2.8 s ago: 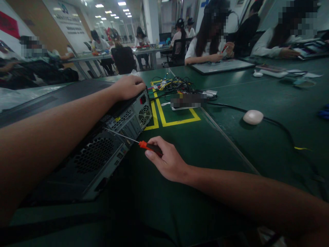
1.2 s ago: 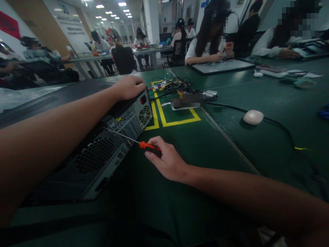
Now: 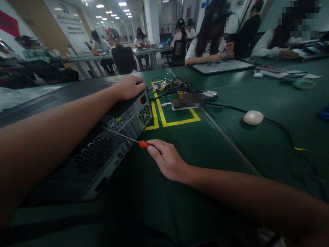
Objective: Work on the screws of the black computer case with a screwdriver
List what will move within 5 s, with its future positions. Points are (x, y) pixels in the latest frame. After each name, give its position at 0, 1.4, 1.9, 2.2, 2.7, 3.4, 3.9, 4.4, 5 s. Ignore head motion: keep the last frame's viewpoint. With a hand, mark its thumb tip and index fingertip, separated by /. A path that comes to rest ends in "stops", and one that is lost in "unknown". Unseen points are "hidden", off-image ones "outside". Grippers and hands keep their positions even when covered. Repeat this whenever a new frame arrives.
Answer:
right hand: (148, 147)/(143, 148) (146, 152)/(148, 148) (146, 151)/(148, 147) (146, 150)/(147, 149) (145, 155)/(148, 147) (146, 152)/(147, 148) (146, 152)/(147, 147) (145, 152)/(147, 148) (148, 148)/(145, 144)

